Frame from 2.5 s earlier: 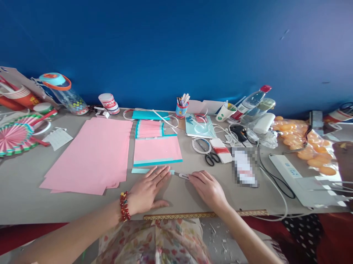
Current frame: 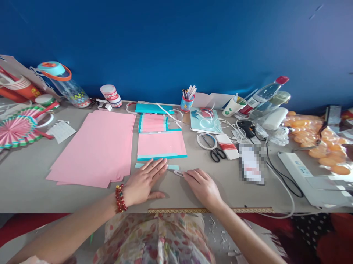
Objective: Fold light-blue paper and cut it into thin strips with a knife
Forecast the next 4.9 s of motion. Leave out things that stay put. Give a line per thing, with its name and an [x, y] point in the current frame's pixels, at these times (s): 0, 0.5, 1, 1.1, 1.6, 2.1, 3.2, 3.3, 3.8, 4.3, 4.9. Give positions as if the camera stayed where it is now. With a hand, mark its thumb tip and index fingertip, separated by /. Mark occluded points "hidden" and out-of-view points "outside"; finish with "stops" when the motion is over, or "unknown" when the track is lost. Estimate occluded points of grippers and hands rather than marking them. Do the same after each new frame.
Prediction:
small craft knife: [180, 173] [179, 173] [175, 173] [173, 173] [171, 172] [168, 173] [177, 172] [174, 171] [170, 172] [169, 172] [165, 172]
light-blue paper strip: [157, 166] [157, 167] [157, 168] [157, 168] [157, 167] hidden [166, 166] stops
right hand: [189, 179]/[182, 175] [188, 178]/[182, 175] [183, 177]/[177, 174] [181, 178]/[176, 174] [179, 178]/[174, 174] [176, 178]/[171, 174] [185, 175]/[179, 174] [183, 176]/[178, 174] [177, 177]/[173, 174] [178, 176]/[172, 174] [174, 177]/[168, 173]

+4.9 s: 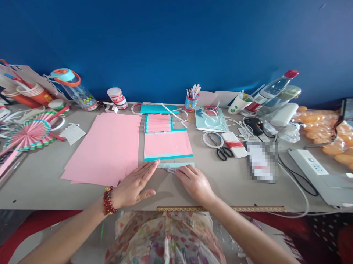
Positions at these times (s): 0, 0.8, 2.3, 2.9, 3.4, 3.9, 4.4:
left hand: [156, 192]/[158, 164] [151, 190]/[156, 167] [155, 164]/[166, 167] stops

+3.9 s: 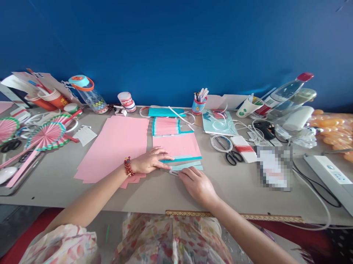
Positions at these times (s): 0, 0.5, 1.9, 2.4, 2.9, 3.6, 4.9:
small craft knife: [175, 173] [174, 173] [214, 172] hidden hidden [229, 184] [211, 172]
light-blue paper strip: [181, 166] [181, 166] [184, 167] [182, 167] [180, 173] [190, 170] [186, 177]
left hand: [161, 165]/[173, 170] [161, 166]/[173, 170] [164, 165]/[161, 166] [162, 161]/[163, 167] [169, 180]/[165, 173] [170, 167]/[171, 169] [180, 177]/[184, 174]
right hand: [183, 177]/[178, 175] [183, 178]/[177, 175] [214, 172]/[209, 162] [195, 171]/[191, 163] [195, 178]/[194, 175] [210, 135]/[208, 136] [222, 176]/[219, 174]

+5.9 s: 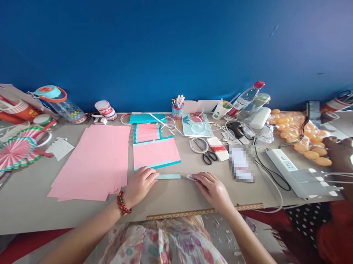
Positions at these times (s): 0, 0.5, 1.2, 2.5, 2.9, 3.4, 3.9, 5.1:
small craft knife: [192, 178] [193, 180] [192, 180] [190, 179] [188, 179] [187, 179] [188, 181] [185, 181]
left hand: [157, 179]/[159, 176] [156, 179]/[157, 179] [156, 178]/[158, 179] [173, 208]/[175, 176] unknown
right hand: [199, 181]/[192, 176] [200, 183]/[193, 178] [203, 183]/[194, 178] [198, 181]/[190, 177] [197, 181]/[189, 178] [196, 182]/[187, 179] [197, 183]/[188, 181] [194, 186]/[186, 182]

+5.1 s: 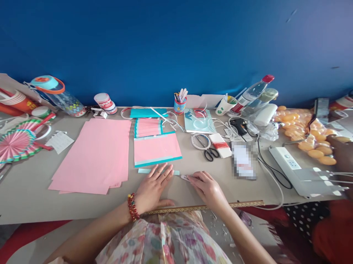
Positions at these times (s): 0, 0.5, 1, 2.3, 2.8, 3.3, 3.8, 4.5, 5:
small craft knife: [186, 177] [184, 179] [181, 179] [174, 179] [170, 179] [168, 179] [163, 179] [160, 179] [158, 181]
right hand: [195, 182]/[187, 178] [192, 183]/[183, 179] [190, 183]/[182, 179] [182, 182]/[175, 179] [177, 183]/[170, 179] [176, 182]/[168, 180] [171, 183]/[165, 181] [167, 183]/[161, 181] [164, 184]/[157, 181]

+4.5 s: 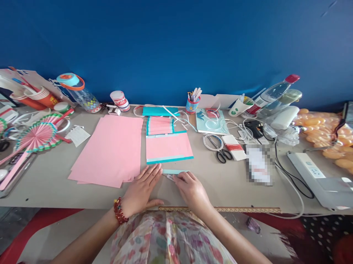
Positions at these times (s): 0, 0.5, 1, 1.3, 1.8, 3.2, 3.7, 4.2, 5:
small craft knife: [171, 177] [169, 178] [165, 177] [163, 178] [161, 177] [191, 168] [196, 156] [192, 172] [185, 197]
left hand: [164, 202]/[164, 171] [150, 189]/[152, 167] [146, 187]/[148, 166] [143, 184]/[147, 163] [140, 181]/[143, 158] [164, 175]/[161, 172] [166, 157]/[163, 160] [171, 177]/[171, 174] [168, 174]/[177, 174]
right hand: [179, 181]/[172, 179] [175, 182]/[168, 178] [174, 182]/[167, 179] [170, 183]/[165, 179] [168, 184]/[164, 179] [192, 173]/[190, 172] [194, 163]/[193, 162] [190, 175]/[188, 174] [183, 200]/[184, 203]

